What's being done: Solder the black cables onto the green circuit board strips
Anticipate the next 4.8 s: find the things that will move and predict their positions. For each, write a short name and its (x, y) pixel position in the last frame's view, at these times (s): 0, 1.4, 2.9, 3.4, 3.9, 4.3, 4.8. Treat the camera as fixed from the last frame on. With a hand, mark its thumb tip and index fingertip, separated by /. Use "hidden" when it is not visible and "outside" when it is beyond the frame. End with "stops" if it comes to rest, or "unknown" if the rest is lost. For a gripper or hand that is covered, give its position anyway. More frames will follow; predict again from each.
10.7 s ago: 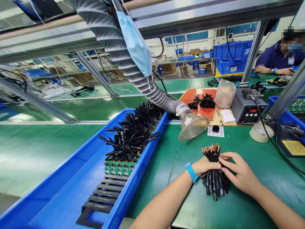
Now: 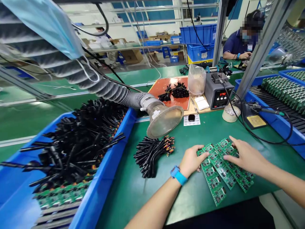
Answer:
green circuit board strip: (212, 178) (205, 174) (222, 177) (220, 175) (223, 177) stops
green circuit board strip: (223, 167) (221, 166) (234, 171) (235, 167) (239, 167) stops
green circuit board strip: (237, 167) (235, 156) hidden (249, 160) stops
green circuit board strip: (242, 162) (251, 153) hidden (264, 155) stops
pair of black cables: hidden hidden hidden (152, 150) (128, 149) (205, 169) (208, 176)
left hand: (209, 153)/(205, 147) (216, 177)/(217, 159) (160, 146)/(164, 140) (158, 154)/(160, 150) (135, 152)/(133, 149) (212, 162)/(205, 161) (218, 171)/(211, 168)
right hand: (226, 156)/(228, 139) (249, 147)/(243, 138) unknown

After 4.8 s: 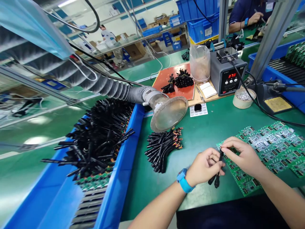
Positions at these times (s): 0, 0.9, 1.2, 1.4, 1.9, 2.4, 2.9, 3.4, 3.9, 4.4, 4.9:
pair of black cables: (218, 168) (215, 174) (213, 173) (214, 167) (209, 164) (219, 184) (202, 167) (208, 159) stops
soldering iron: (285, 87) (285, 87) (285, 87) (285, 87) (285, 87) (298, 86) (273, 148) (246, 189) (239, 189) (241, 189) (243, 183)
left hand: (228, 164)/(220, 159) (223, 164)/(220, 162) (227, 163)/(222, 160) (223, 155)/(217, 153) (215, 150)/(209, 145) (235, 183)/(238, 178) (213, 153)/(213, 149) stops
right hand: (224, 149)/(223, 152) (225, 157)/(224, 160) (224, 156)/(225, 159) (222, 151)/(222, 155) (275, 104)/(277, 101) (294, 82)/(289, 83) (264, 152)/(268, 142) (239, 184)/(239, 186) (233, 182)/(236, 189) (234, 182)/(238, 189) (241, 181)/(239, 181)

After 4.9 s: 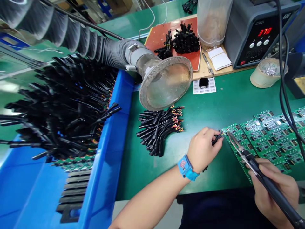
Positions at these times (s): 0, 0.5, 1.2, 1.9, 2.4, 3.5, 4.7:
pair of black cables: (213, 143) (210, 141) (210, 141) (210, 141) (210, 142) (204, 142) (210, 143)
soldering iron: (264, 180) (254, 182) (250, 181) (249, 178) (248, 179) (260, 183) (255, 181)
left hand: (220, 140)/(220, 136) (217, 139)/(219, 136) (217, 139)/(218, 135) (217, 139)/(219, 134) (218, 138)/(221, 134) (213, 139)/(216, 139) (216, 139)/(214, 140)
right hand: (252, 172)/(252, 173) (240, 171)/(241, 170) (238, 171)/(239, 169) (238, 169)/(237, 167) (237, 168)/(237, 168) (248, 179)/(252, 178) (242, 174)/(241, 171)

